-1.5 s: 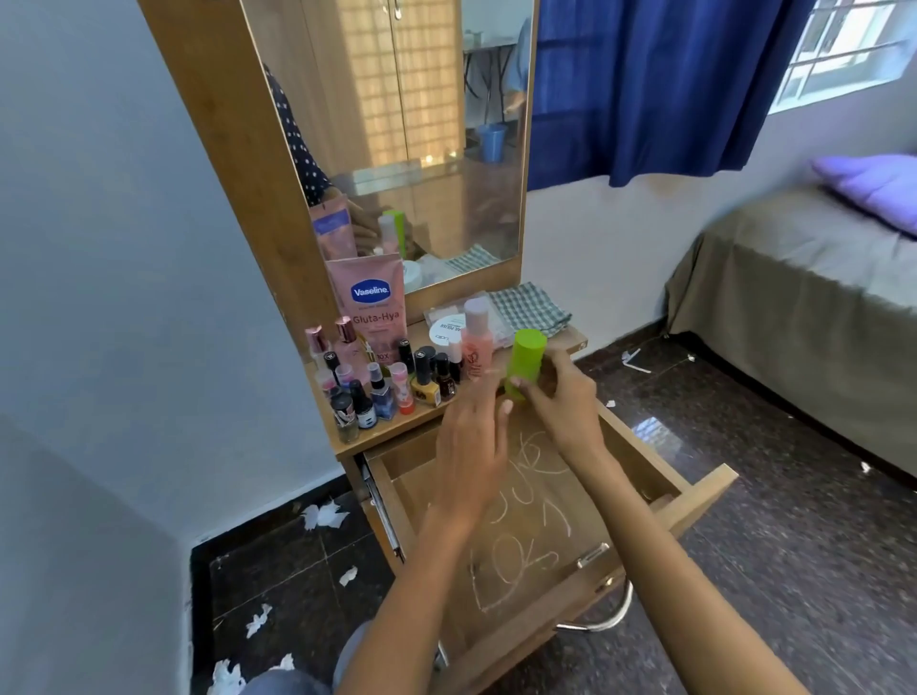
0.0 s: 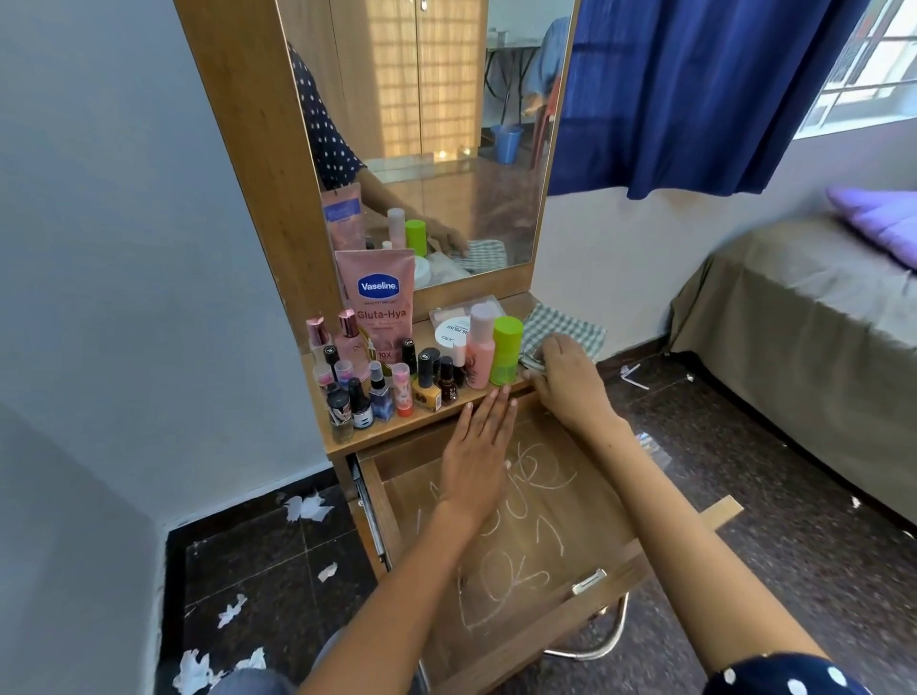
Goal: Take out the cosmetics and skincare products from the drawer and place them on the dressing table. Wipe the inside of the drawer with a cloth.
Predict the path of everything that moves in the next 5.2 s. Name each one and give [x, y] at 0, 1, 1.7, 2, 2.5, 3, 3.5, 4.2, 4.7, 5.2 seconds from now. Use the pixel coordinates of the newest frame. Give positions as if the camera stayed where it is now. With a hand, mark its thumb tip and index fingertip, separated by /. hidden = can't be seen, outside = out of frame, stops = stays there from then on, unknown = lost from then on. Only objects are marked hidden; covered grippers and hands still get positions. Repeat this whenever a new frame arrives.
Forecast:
green and white checked cloth: [563, 334] [570, 350] [566, 433] [448, 475] [454, 488] [441, 494] [531, 460] [436, 494] [495, 468] [495, 491]
left hand: [514, 448]/[511, 390] [515, 446]/[507, 386] [475, 482]/[470, 430] [410, 530]/[400, 476] [409, 541]/[395, 478] [408, 541]/[394, 480] [407, 544]/[394, 481] [407, 541]/[394, 481] [408, 541]/[393, 479] [443, 482]/[413, 440]
right hand: [532, 378]/[543, 365] [549, 372]/[534, 346] [575, 431]/[561, 417] [473, 492]/[463, 480] [431, 529]/[424, 480] [418, 539]/[413, 492] [508, 485]/[514, 445] [410, 541]/[398, 495] [481, 485]/[477, 450] [454, 531]/[473, 472]

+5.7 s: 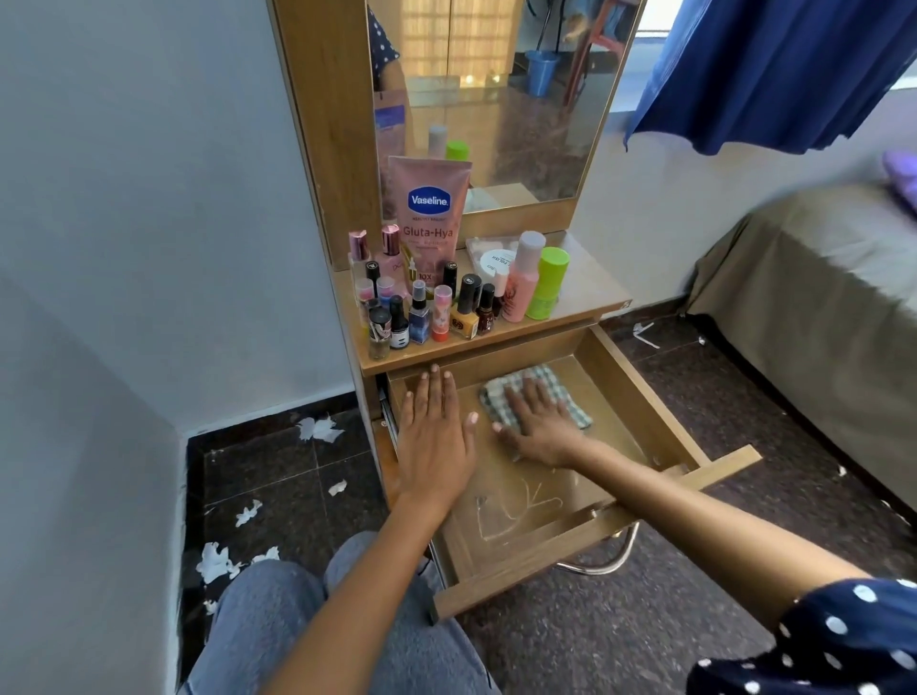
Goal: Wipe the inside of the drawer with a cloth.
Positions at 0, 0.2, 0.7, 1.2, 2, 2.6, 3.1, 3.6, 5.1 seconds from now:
green and white checked cloth: [533, 400] [498, 408] [563, 389] [585, 435] [563, 398] [557, 427] [570, 385] [578, 430] [513, 432]
right hand: [494, 423]/[509, 383] [463, 445]/[460, 401] [527, 405]/[549, 367] [528, 427]/[583, 401] [505, 389]/[570, 373] [481, 437]/[539, 406] [520, 387]/[553, 362] [507, 416]/[578, 404] [486, 443]/[484, 414]

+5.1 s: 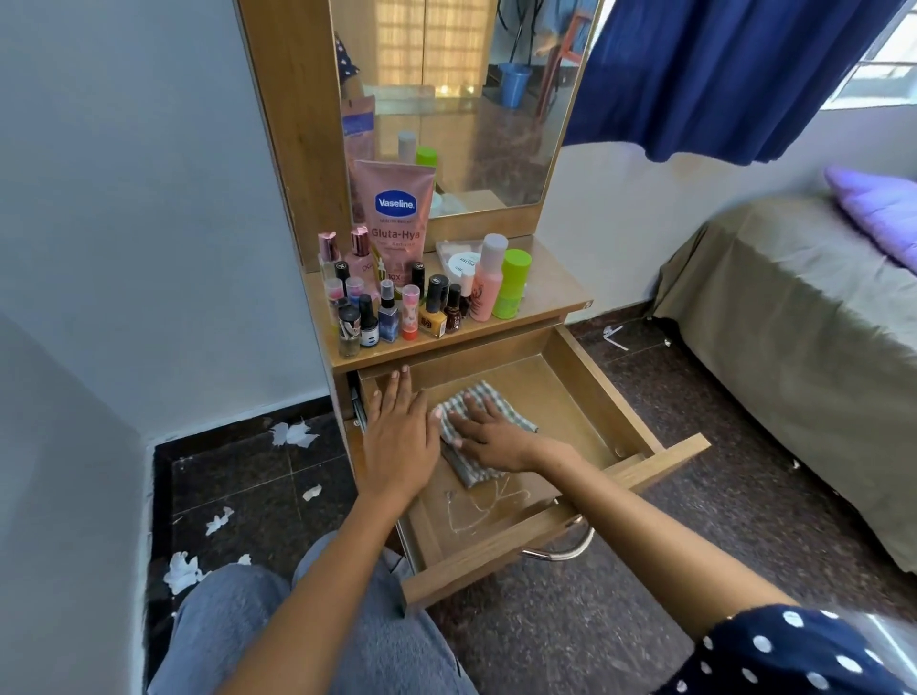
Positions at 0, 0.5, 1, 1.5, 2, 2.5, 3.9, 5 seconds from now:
green and white checked cloth: [483, 428] [457, 457] [464, 484] [498, 470] [472, 486] [466, 481] [541, 443] [514, 438]
left hand: [434, 405]/[423, 381] [412, 453]/[402, 393] [411, 451]/[403, 394] [410, 447]/[400, 393] [410, 448]/[403, 393] [415, 447]/[404, 394] [440, 422]/[422, 383] [437, 419]/[417, 381]
right hand: [456, 439]/[455, 411] [445, 470]/[425, 459] [447, 500]/[421, 490] [494, 487]/[458, 470] [493, 471]/[460, 481] [467, 484]/[447, 517] [483, 450]/[523, 421] [448, 454]/[496, 420]

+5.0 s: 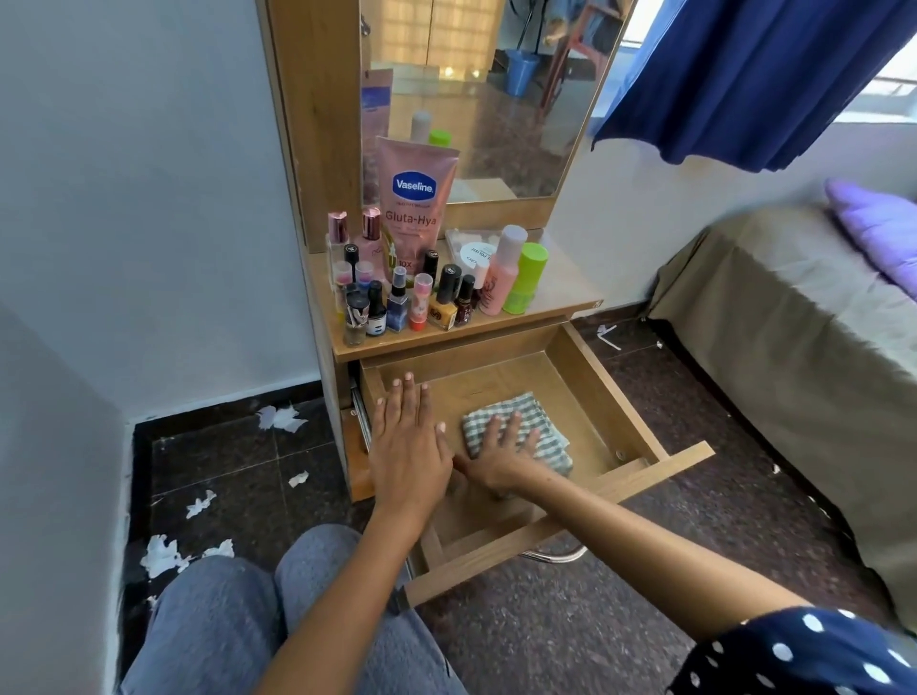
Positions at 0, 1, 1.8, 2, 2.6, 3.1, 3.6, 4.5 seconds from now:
green and white checked cloth: [516, 436] [518, 462] [571, 439] [570, 437] [545, 395] [550, 395] [559, 399] [584, 267]
left hand: [441, 415]/[422, 374] [439, 418]/[421, 382] [440, 420]/[421, 382] [440, 420]/[422, 381] [441, 419]/[422, 383] [442, 415]/[423, 382] [455, 418]/[431, 387] [528, 371]/[517, 318]
right hand: [448, 450]/[497, 416] [458, 466]/[510, 432] [507, 429]/[558, 410] [508, 424]/[554, 407] [493, 395]/[521, 369] [523, 407]/[536, 386] [557, 376]/[549, 391] [563, 250]/[556, 254]

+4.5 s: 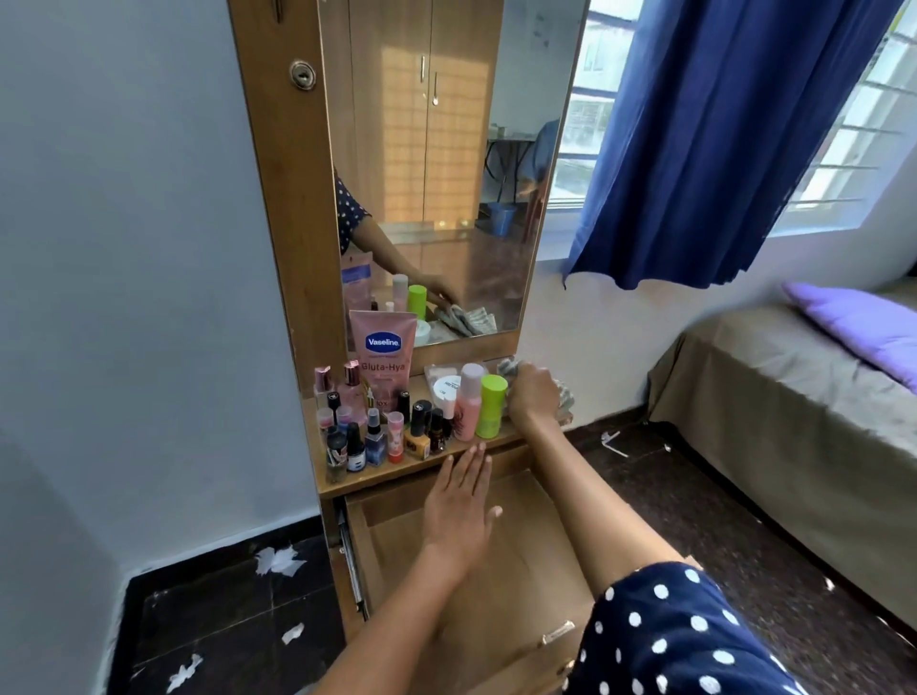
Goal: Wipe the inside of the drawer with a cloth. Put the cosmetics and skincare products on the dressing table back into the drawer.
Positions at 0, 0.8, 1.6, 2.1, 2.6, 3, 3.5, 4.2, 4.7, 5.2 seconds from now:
dark grey nail polish with wide black cap: [335, 456] [335, 456] [340, 468] [391, 519] [401, 542] [393, 536] [383, 530] stops
black nail polish with white label: [355, 449] [355, 449] [355, 449] [355, 449] [355, 449] [355, 449] [355, 449] [372, 494] [416, 527] [401, 532]
left hand: [502, 494]/[487, 442] [466, 514]/[460, 478] [354, 468]/[335, 451] [398, 523]/[387, 502] [329, 505]/[329, 485] [334, 500]/[333, 474] [345, 474]/[336, 427] [372, 491]/[366, 479] [344, 507]/[345, 482] [341, 510]/[344, 489]
right hand: [526, 376]/[522, 379] [523, 460]/[512, 447] [395, 519]/[393, 498] [380, 539]/[383, 509] [406, 550]/[394, 541] [390, 547]/[382, 534] [415, 521]/[413, 503] [371, 514]/[381, 479] [405, 547]/[407, 525] [405, 544]/[398, 519]

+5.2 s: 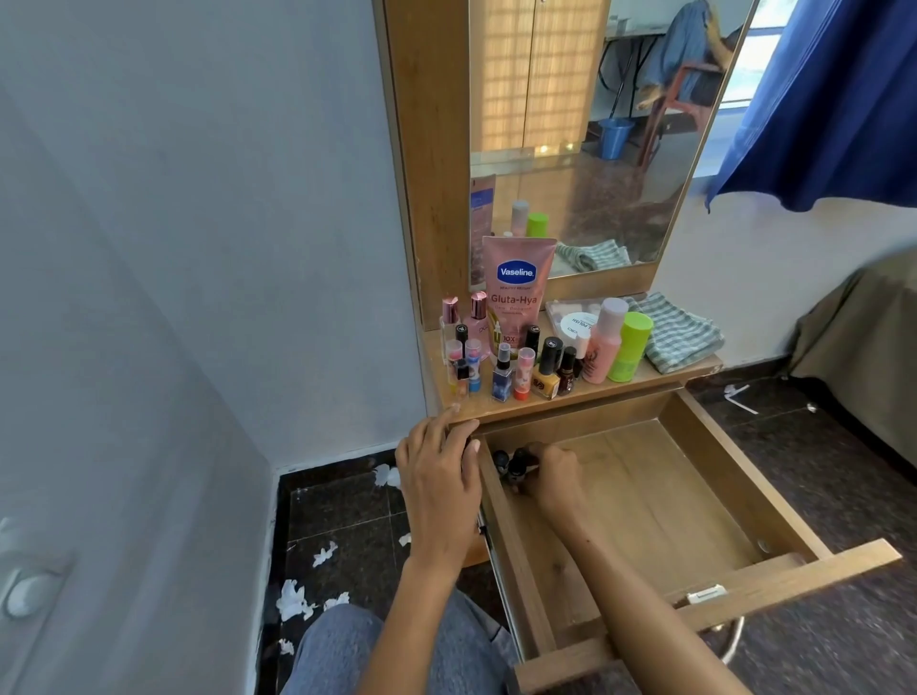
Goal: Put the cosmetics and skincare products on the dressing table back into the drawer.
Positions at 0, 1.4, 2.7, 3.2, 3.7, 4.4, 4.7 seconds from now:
yellow nail polish with black cap: [546, 374] [575, 410] [536, 450] [535, 454] [536, 464] stops
dark maroon nail polish: [566, 371] [566, 371] [566, 371] [591, 406] [560, 455] [552, 463] [552, 463]
shimmery brown nail polish with black cap: [553, 350] [553, 350] [553, 350] [553, 350] [553, 350] [553, 350] [566, 378]
left hand: [472, 441]/[474, 422] [566, 411]/[574, 391] [551, 465]/[541, 454] [537, 479]/[537, 453] [529, 489]/[540, 449] [512, 468]/[513, 434] [508, 476]/[511, 444]
right hand: [525, 479]/[517, 455] [565, 423]/[571, 408] [571, 389]/[590, 352] [568, 409]/[589, 400] [557, 462]/[554, 450] [553, 378]/[560, 345] [548, 381]/[567, 376]

